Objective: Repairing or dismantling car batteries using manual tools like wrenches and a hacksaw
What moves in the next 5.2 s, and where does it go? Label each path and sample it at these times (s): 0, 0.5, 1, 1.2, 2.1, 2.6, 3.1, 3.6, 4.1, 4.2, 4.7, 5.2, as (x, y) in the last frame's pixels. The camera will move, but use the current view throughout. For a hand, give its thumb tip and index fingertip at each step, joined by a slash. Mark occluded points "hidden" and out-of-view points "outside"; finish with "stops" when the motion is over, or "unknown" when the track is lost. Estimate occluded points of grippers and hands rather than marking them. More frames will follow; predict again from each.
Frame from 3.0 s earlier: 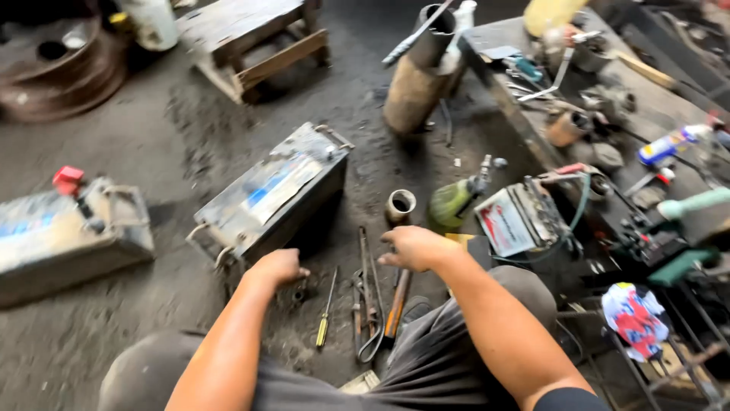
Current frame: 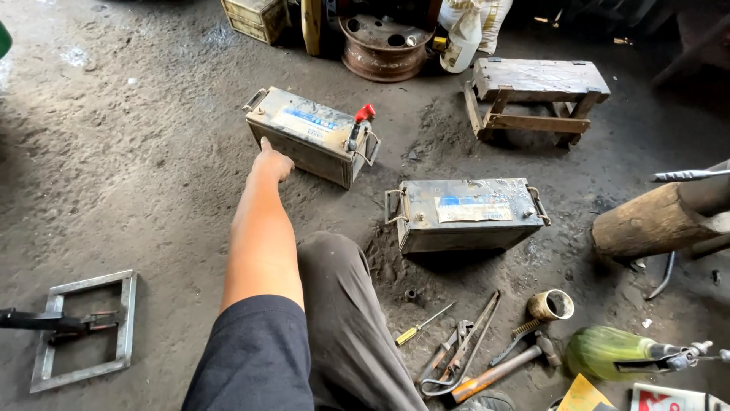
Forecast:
large grey battery with peeling label: (468, 215) (468, 215) (480, 212) (482, 211) (484, 220) (482, 233) (473, 234) (474, 228) stops
silver offset ring wrench: hidden (551, 284) (513, 279) (519, 288) (540, 307) (510, 294) (465, 281) (431, 289) (420, 282) (411, 280) (451, 288) (433, 288)
left hand: (295, 172)/(263, 143) (413, 221)/(395, 218) (425, 243)/(400, 219) (433, 242)/(407, 230) (411, 241)/(403, 241) (424, 281)/(419, 281) (424, 264)/(412, 257) (408, 230)/(402, 221) (405, 230)/(401, 225) (404, 228)/(400, 223) (414, 228)/(408, 223) (407, 226)/(403, 221)

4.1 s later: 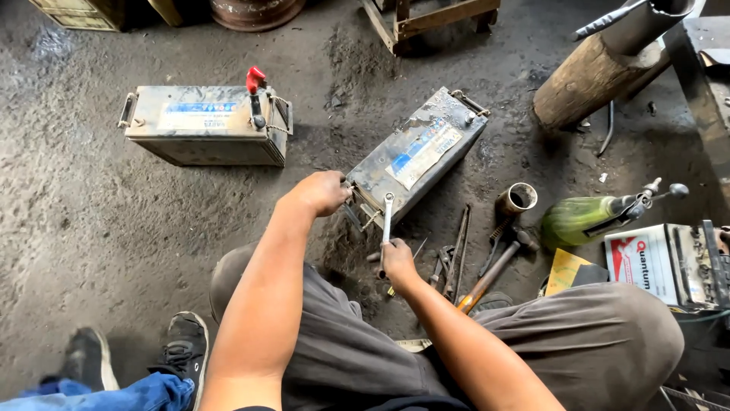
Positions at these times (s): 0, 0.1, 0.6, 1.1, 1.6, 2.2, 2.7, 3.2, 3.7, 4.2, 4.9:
silver offset ring wrench: (387, 232) (377, 233) (419, 224) (401, 233) (416, 229) (414, 226) (406, 234) (425, 222) (425, 221) (415, 231) (422, 221)
left hand: (348, 191)/(343, 186) (346, 190)/(341, 185) (355, 186)/(349, 181) (346, 188)/(342, 182) (351, 190)/(346, 182) (347, 195)/(336, 208) (349, 196)/(339, 207) (343, 198)/(334, 211) (343, 199)/(334, 212) (349, 199)/(342, 200) (345, 198)/(337, 192)
right hand: (381, 243)/(379, 245) (371, 241)/(370, 242) (420, 235)/(425, 238) (398, 246)/(400, 253) (421, 239)/(421, 242) (421, 238)/(420, 246) (409, 250)/(407, 252) (434, 233)/(437, 235) (434, 233)/(437, 235) (414, 250)/(420, 245) (431, 236)/(435, 233)

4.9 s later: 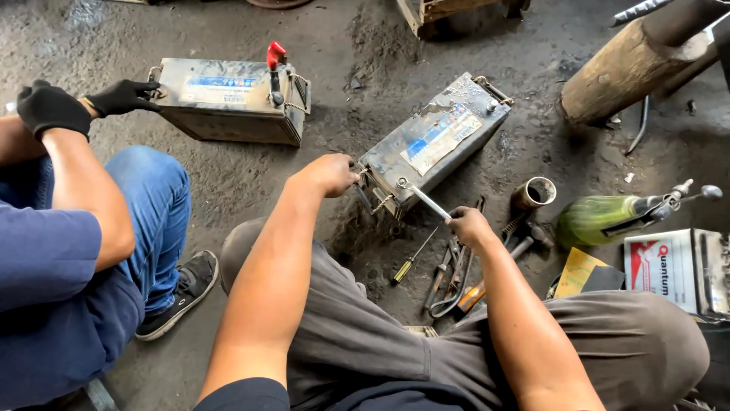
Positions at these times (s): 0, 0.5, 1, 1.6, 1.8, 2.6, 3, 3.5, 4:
silver offset ring wrench: (435, 207) (414, 217) (437, 206) (446, 192) (461, 164) (412, 215) (393, 218) (385, 213) (433, 209)
right hand: (443, 222)/(447, 220) (410, 236)/(412, 235) (444, 213)/(445, 216) (474, 189)/(467, 194) (484, 178)/(479, 179) (409, 234)/(407, 230) (381, 240)/(383, 237) (367, 235)/(371, 230) (443, 225)/(439, 220)

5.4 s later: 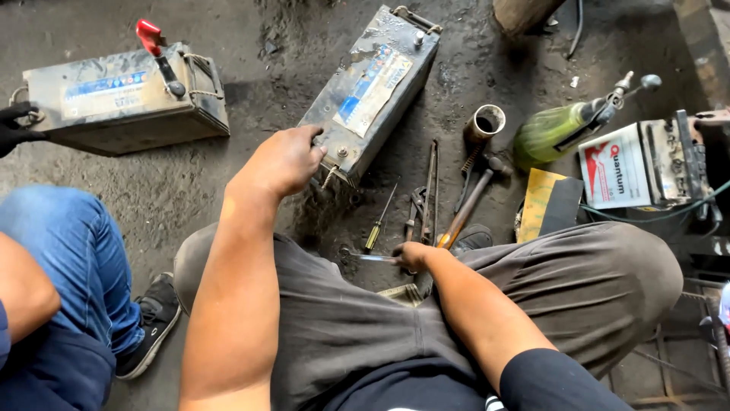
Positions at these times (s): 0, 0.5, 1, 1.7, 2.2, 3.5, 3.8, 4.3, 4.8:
silver offset ring wrench: (379, 258) (339, 261) (339, 261) hidden hidden hidden hidden hidden hidden
orange-handled groove-joint pliers: (417, 217) (413, 204) (386, 215) (388, 222) (349, 240) (307, 165) (310, 162) (313, 150) (340, 152)
left hand: (321, 146)/(321, 134) (292, 153)/(289, 141) (306, 146)/(299, 142) (318, 161)/(325, 161) (397, 161)/(405, 173) (349, 127)/(376, 147) (353, 121)/(379, 140) (328, 108)/(366, 126) (380, 123)/(379, 145)
right hand: (388, 260)/(392, 256) (417, 249)/(428, 234) (407, 232)/(416, 228) (413, 178)/(414, 192) (406, 221)/(399, 203) (371, 136)/(377, 158) (344, 119)/(369, 136) (342, 93)/(377, 110) (410, 127)/(412, 133)

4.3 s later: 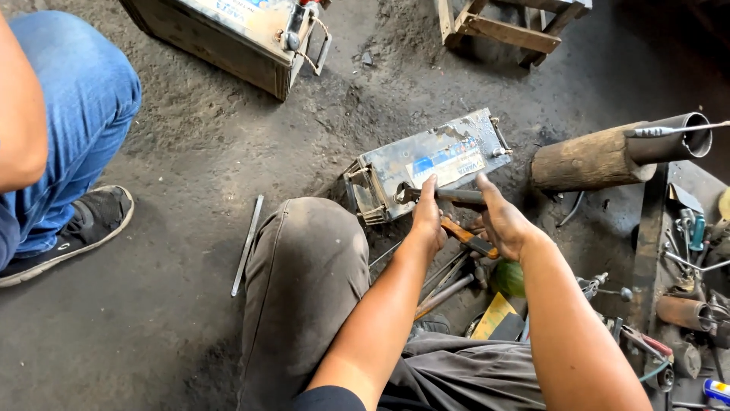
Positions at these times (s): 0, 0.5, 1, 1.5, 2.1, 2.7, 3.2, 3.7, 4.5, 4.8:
orange-handled groove-joint pliers: (449, 210) (455, 221) (454, 224) (455, 220) (457, 219) (455, 220) (453, 223) (452, 221) (448, 211) (468, 199)
left hand: (443, 167)/(447, 194) (459, 200)/(435, 211) (455, 201)/(433, 212) (455, 192)/(432, 209) (451, 193)/(430, 210) (455, 191)/(438, 207) (452, 193)/(436, 210) (449, 193)/(428, 212) (430, 201)/(415, 177) (447, 231)/(469, 169)
right hand: (478, 172)/(471, 193) (483, 221)/(475, 223) (478, 225)/(472, 230) (470, 207)/(463, 221) (471, 209)/(464, 222) (479, 211)/(473, 215) (465, 256)/(498, 222) (473, 253)/(498, 221) (485, 212)/(490, 199) (470, 202)/(492, 184)

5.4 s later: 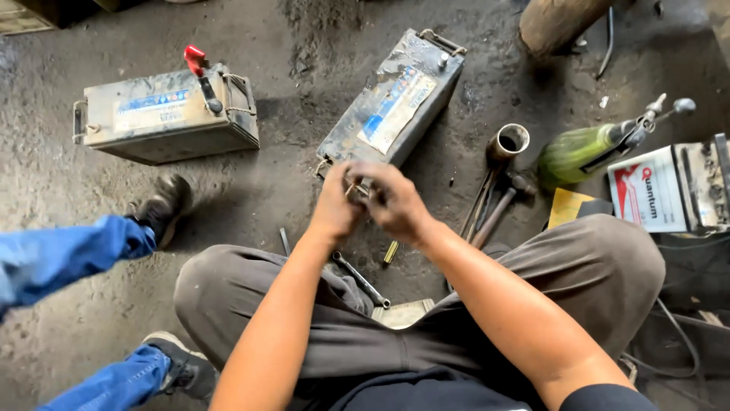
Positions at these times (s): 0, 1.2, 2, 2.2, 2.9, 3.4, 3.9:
orange-handled groove-joint pliers: (364, 190) (374, 199) (390, 210) stops
left hand: (363, 199)/(355, 166) (364, 208)/(351, 216) (393, 207)/(388, 217) (391, 210)/(387, 219) (393, 204)/(403, 230) (416, 208)/(412, 219) (412, 200)/(409, 206)
right hand: (367, 196)/(349, 175) (395, 211)/(396, 210) (405, 217)/(407, 225) (405, 217)/(408, 223) (395, 251)/(421, 215) (410, 239)/(424, 225) (402, 248)/(420, 225)

